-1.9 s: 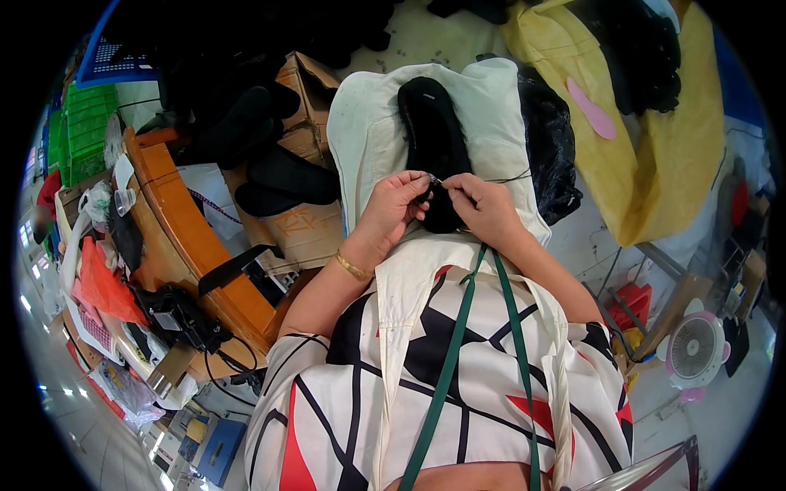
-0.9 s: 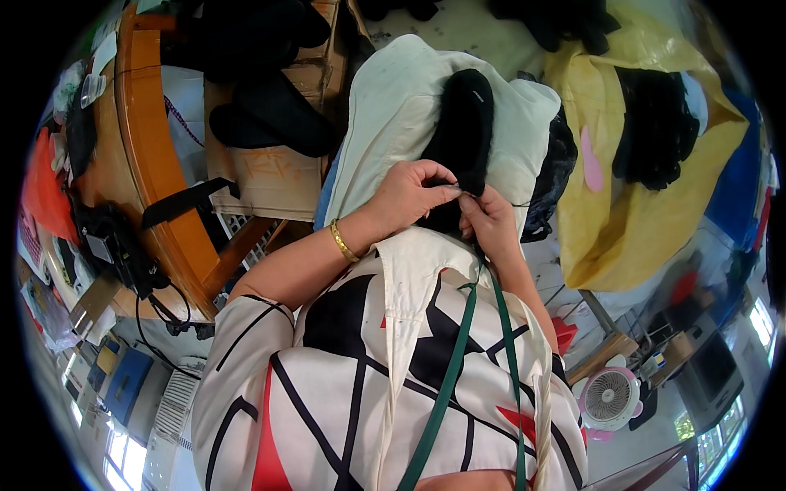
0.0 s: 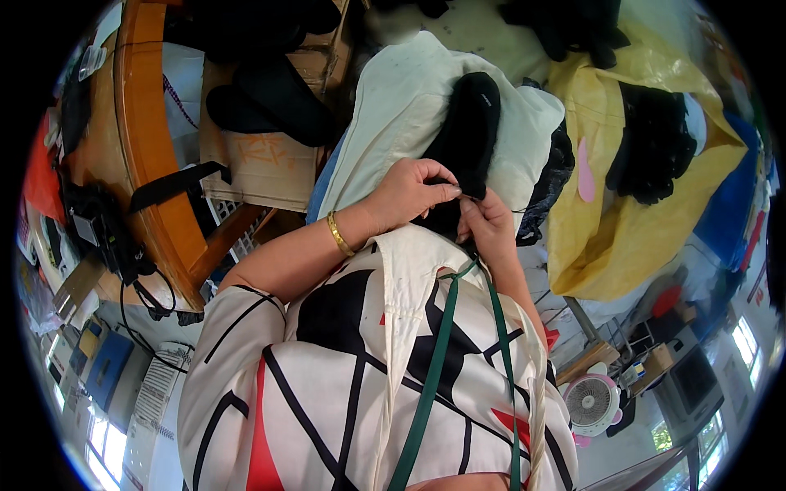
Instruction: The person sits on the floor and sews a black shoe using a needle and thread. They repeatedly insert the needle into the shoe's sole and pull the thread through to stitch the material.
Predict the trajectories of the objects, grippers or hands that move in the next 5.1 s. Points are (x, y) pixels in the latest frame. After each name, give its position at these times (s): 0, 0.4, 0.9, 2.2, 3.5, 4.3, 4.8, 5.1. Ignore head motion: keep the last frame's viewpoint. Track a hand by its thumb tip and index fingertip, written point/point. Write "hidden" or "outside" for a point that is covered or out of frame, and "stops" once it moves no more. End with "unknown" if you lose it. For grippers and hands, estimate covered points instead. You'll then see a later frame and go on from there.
black shoe: (465, 147) (465, 149) (465, 147) (454, 152) stops
needle with black thread: (463, 195) (463, 195) (463, 195) (441, 174) (677, 285) (435, 203) stops
left hand: (456, 191)/(455, 188) (456, 191)/(453, 189) (455, 191)/(453, 188) (438, 189)/(437, 182) (419, 219)/(431, 212) (408, 215)/(423, 213) stops
right hand: (464, 202)/(456, 191) (462, 201)/(457, 194) (461, 200)/(457, 196) (449, 180)/(445, 177) (682, 297)/(676, 304) (449, 212)/(444, 204) (449, 213)/(443, 205) (444, 208)/(439, 201)

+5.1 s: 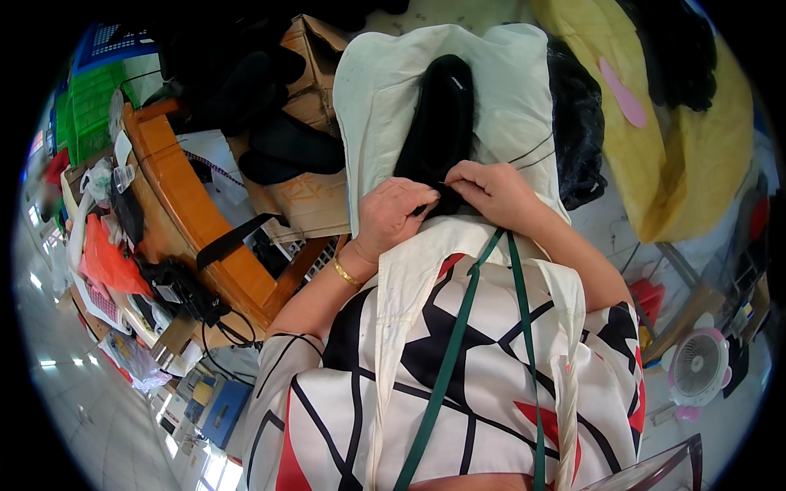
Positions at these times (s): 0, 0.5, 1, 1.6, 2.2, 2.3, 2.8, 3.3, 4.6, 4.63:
needle with black thread: (442, 184) (421, 180) (444, 130) (626, 49) (448, 188) (448, 188) (446, 187) (441, 184) (431, 180) (421, 177)
right hand: (458, 185)/(453, 180) (437, 178)/(439, 167) (446, 131)/(448, 138) (646, 65)/(639, 56) (466, 195)/(462, 188) (466, 196)/(461, 188) (458, 193)/(457, 189) (447, 189)/(457, 186) (433, 179)/(435, 171) (428, 177)/(429, 169)

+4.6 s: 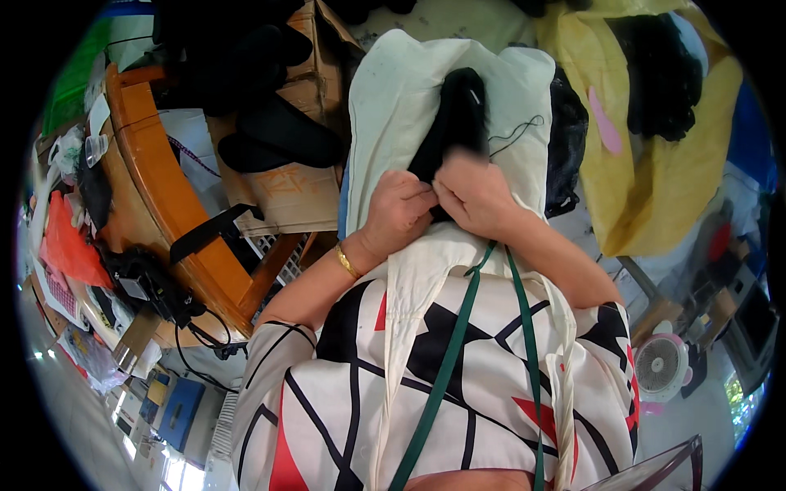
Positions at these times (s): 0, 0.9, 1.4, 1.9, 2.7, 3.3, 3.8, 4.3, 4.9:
black shoe: (450, 137) (456, 143) (450, 143) (438, 132) (413, 141) stops
needle with black thread: (431, 183) hidden hidden (745, 129) (582, 95) (418, 85) (444, 102) (449, 82) (450, 102)
left hand: (425, 207)/(444, 199) (441, 200)/(440, 195) (444, 192)/(416, 181) (404, 187)/(380, 174) (383, 91)/(353, 100) (395, 139)/(379, 125) (393, 101)/(383, 105) (389, 90)/(381, 100) (382, 91)/(373, 102)

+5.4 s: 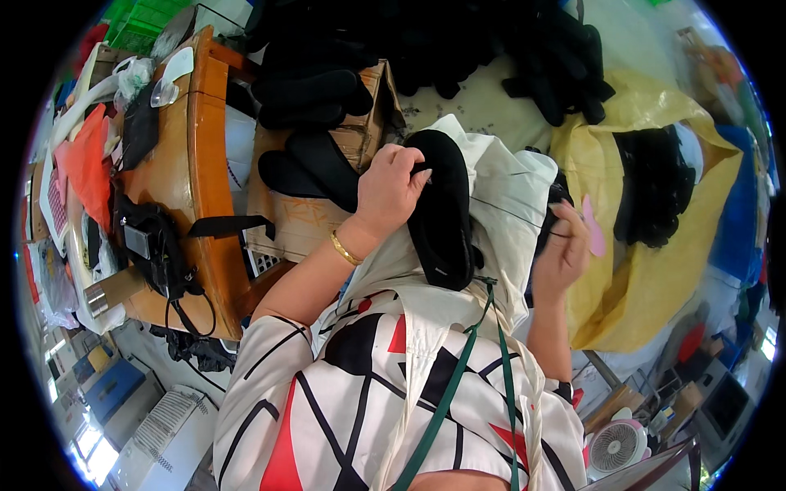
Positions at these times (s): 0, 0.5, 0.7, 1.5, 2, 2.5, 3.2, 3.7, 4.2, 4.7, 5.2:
needle with black thread: (554, 206) (551, 219) (484, 195) (432, 186) (428, 184) (431, 186) (421, 172) (433, 165) (426, 164) (599, 188) (504, 180)
left hand: (425, 167)/(419, 162) (462, 200)/(426, 177) (445, 178)/(416, 174) (424, 173)/(421, 175) (421, 170)/(419, 177) (423, 174)/(421, 179) (423, 174)/(424, 177) (425, 174)/(423, 179) (425, 175)/(426, 179) (425, 175)/(419, 181) (426, 181)/(432, 169)
right hand: (564, 222)/(560, 209) (549, 231)/(548, 221) (485, 200)/(480, 198) (444, 201)/(441, 195) (438, 195)/(441, 192) (443, 195)/(442, 193) (435, 183)/(441, 181) (441, 150)/(445, 152) (432, 163)/(434, 163) (615, 186)/(620, 194) (500, 193)/(496, 178)

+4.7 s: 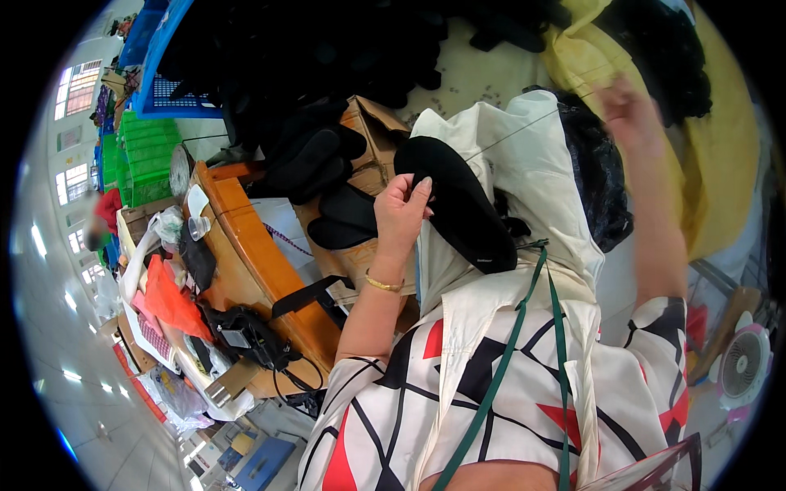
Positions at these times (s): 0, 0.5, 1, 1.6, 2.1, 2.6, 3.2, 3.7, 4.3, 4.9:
black shoe: (456, 203) (460, 202) (463, 211) (459, 183) (487, 251) (499, 248) (500, 251) (487, 256) (497, 244) (503, 241)
needle with black thread: (602, 91) (502, 142) (434, 128) (468, 119) (524, 212) (543, 238) (512, 216) (500, 223) (664, 199) (717, 228)
left hand: (428, 178)/(428, 186) (428, 185)/(425, 173) (447, 193)/(425, 174) (450, 154)/(452, 124) (495, 222)/(504, 210) (517, 231)/(504, 237) (502, 223)/(497, 231) (496, 224)/(492, 230) (497, 227)/(487, 221) (501, 224)/(494, 218)
right hand: (615, 80)/(625, 85) (505, 156)/(493, 144) (431, 118)/(425, 138) (493, 115)/(486, 140) (523, 207)/(513, 222) (550, 230)/(549, 230) (526, 221)/(526, 215) (510, 215)/(508, 215) (684, 196)/(679, 202) (719, 220)/(720, 220)

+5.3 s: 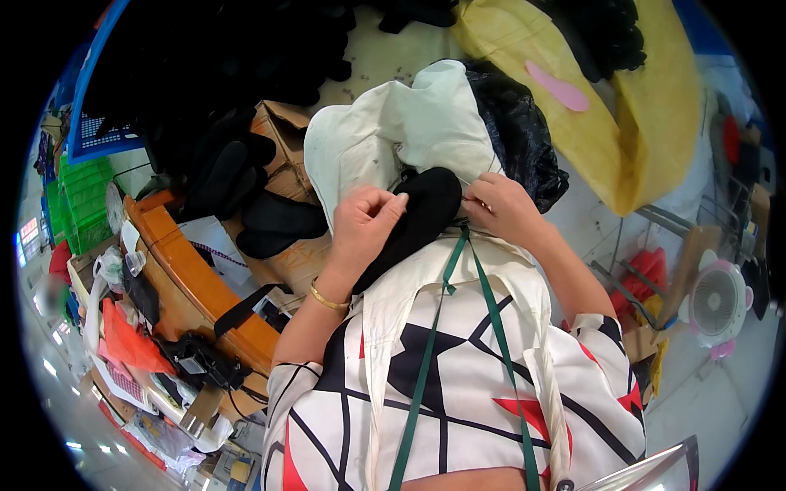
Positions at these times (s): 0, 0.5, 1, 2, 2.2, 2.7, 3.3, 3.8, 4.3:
needle with black thread: (467, 200) (425, 203) (403, 212) (646, 112) (665, 95) (501, 126) (458, 195) (457, 203) (434, 202)
thread snips: (458, 223) (458, 223) (458, 223) (458, 223) (458, 223) (458, 223) (456, 227) (459, 219) (433, 213)
left hand: (405, 203)/(400, 208) (411, 215)/(409, 220) (408, 212)/(409, 219) (409, 203)/(405, 202) (414, 205)/(411, 203) (412, 195)/(404, 197) (412, 190)/(411, 195) stops
right hand: (468, 206)/(470, 199) (437, 211)/(437, 203) (416, 213)/(415, 210) (655, 113)/(651, 114) (671, 96)/(665, 92) (516, 125)/(509, 126) (450, 239)/(473, 224) (466, 233)/(462, 222) (427, 222)/(453, 211)

